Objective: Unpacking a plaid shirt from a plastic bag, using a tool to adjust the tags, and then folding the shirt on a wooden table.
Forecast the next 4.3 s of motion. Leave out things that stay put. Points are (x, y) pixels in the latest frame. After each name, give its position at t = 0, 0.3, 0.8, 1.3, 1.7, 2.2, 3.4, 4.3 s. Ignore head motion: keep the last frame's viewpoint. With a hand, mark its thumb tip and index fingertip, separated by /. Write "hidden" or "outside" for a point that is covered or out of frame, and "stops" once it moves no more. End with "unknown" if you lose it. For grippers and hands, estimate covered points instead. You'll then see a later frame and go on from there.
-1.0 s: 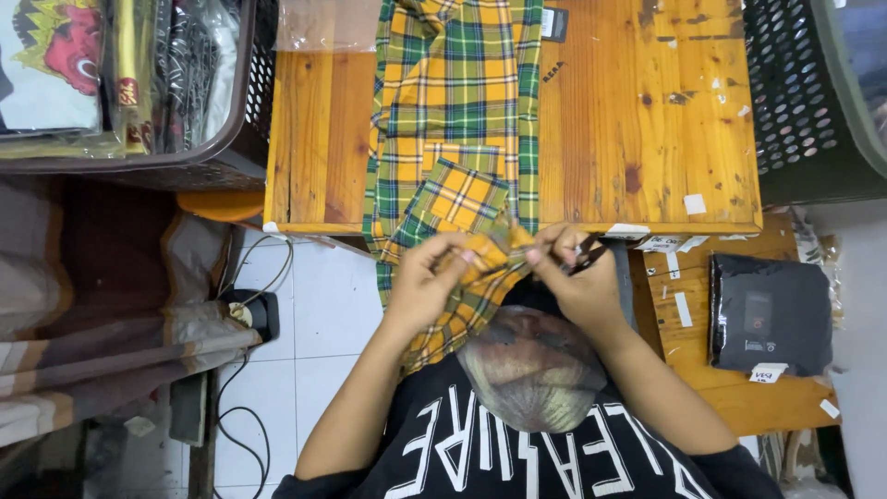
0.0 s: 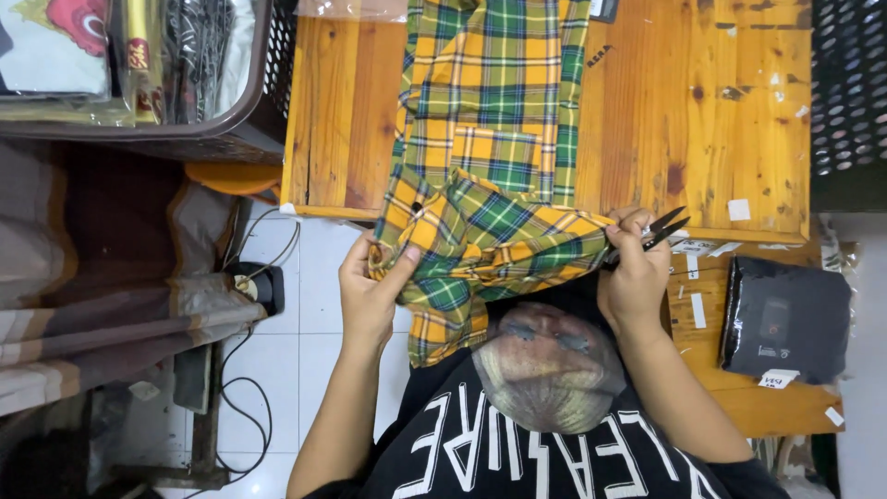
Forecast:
yellow and green plaid shirt: (488, 173) (484, 178) (471, 178) (478, 180) (490, 177) (511, 136) (515, 107) (515, 116)
black thread snips: (654, 233) (652, 233) (590, 236) (581, 240) (647, 222) (670, 126) stops
left hand: (416, 252)/(401, 240) (379, 255)/(381, 257) (381, 247)/(382, 236) (378, 243)/(385, 230) (380, 227)/(381, 204) (415, 133)/(414, 122) (499, 140)/(516, 133) (503, 194)/(486, 152)
right hand: (613, 229)/(635, 245) (609, 226)/(633, 242) (556, 214)/(586, 247) (544, 218)/(570, 247) (593, 209)/(625, 238) (627, 124)/(660, 144) (622, 105)/(655, 151) (637, 111)/(659, 146)

